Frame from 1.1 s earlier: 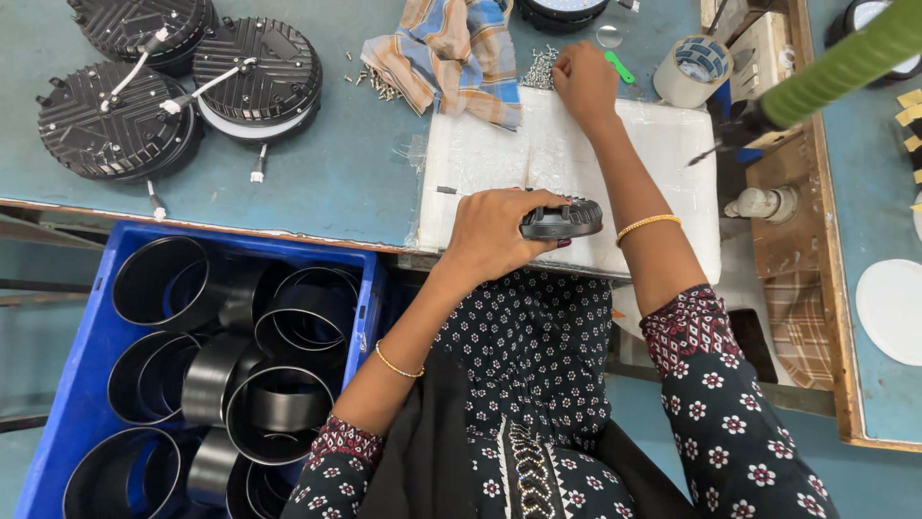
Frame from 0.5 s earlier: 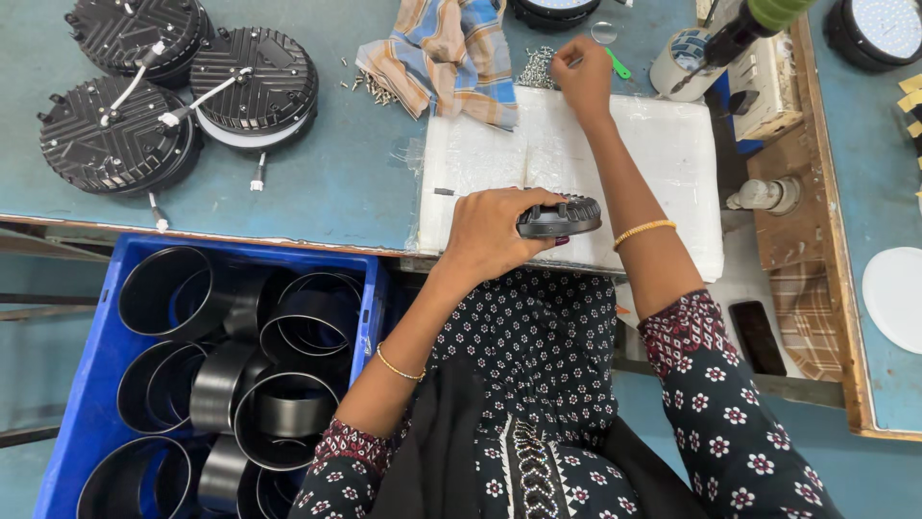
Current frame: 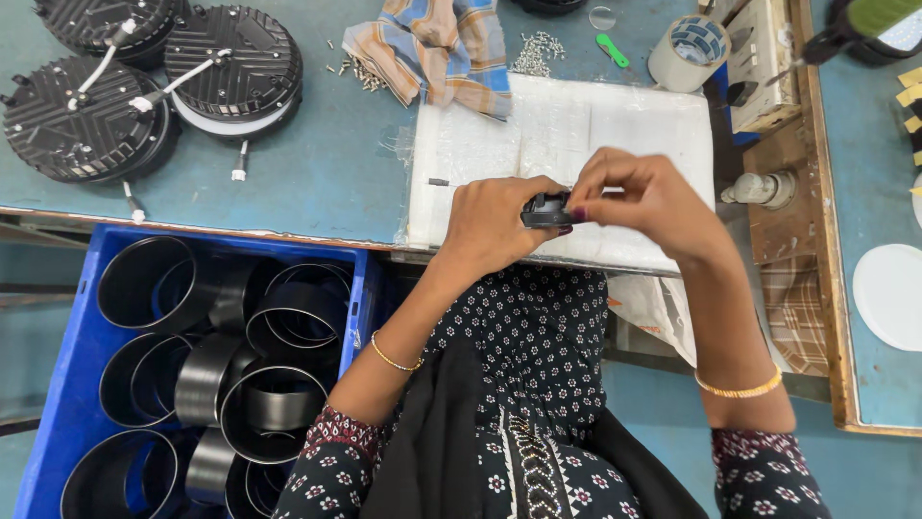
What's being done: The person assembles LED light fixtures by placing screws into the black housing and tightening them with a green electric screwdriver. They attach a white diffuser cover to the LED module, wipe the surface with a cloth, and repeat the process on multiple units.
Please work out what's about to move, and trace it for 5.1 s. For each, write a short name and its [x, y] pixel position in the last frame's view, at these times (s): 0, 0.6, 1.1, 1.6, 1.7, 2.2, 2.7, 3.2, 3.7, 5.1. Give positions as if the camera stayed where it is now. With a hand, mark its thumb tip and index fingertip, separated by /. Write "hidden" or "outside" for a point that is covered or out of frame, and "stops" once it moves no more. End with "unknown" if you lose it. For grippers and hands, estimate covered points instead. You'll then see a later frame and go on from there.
round black LED module with white diffuser: [547, 211] [560, 204] [560, 201] [571, 194] [572, 192] [567, 191] [566, 191] [528, 172] [537, 175] [540, 177]
green electric screwdriver: [872, 17] [872, 17] [872, 17] outside outside [808, 111] [799, 105] [818, 92] [835, 182] [830, 189]
left hand: [568, 232]/[559, 196] [585, 222]/[569, 196] [581, 220]/[566, 190] [579, 214]/[570, 185] [578, 213]/[569, 184] [576, 213]/[568, 186] [575, 213]/[569, 186] [519, 198]/[525, 158] [520, 195]/[528, 160] [524, 198]/[533, 163]
right hand: [584, 217]/[579, 211] [582, 214]/[583, 212] [584, 211]/[586, 201] outside outside [746, 76]/[833, 41] [732, 79]/[815, 36] [774, 78]/[840, 25] [903, 129]/[866, 176] [861, 127]/[855, 147]

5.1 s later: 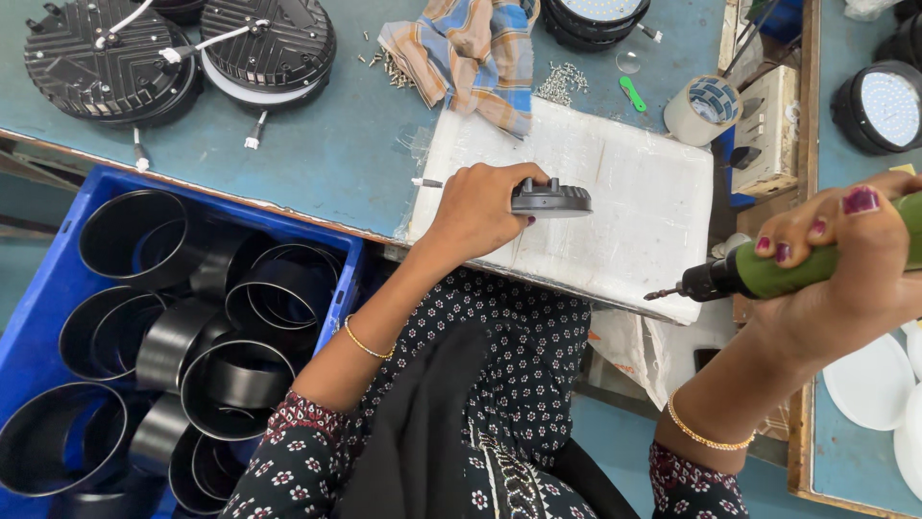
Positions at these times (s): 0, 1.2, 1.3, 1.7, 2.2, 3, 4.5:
round black LED module with white diffuser: [549, 200] [538, 198] [539, 198] [539, 200] [543, 188] [511, 144] [537, 149]
green electric screwdriver: [821, 259] [797, 274] [796, 274] [796, 276] [797, 266] [903, 225] [850, 142]
left hand: [530, 218]/[545, 186] [543, 226]/[537, 163] [542, 227]/[535, 165] [545, 228]/[536, 166] [549, 203]/[546, 161] [532, 81]/[521, 56] [618, 342]/[598, 203]
right hand: [857, 207]/[849, 224] [832, 230]/[811, 257] [830, 232]/[808, 267] [827, 233]/[805, 273] [819, 227]/[838, 220] [808, 209]/[856, 211] [591, 344]/[606, 322]

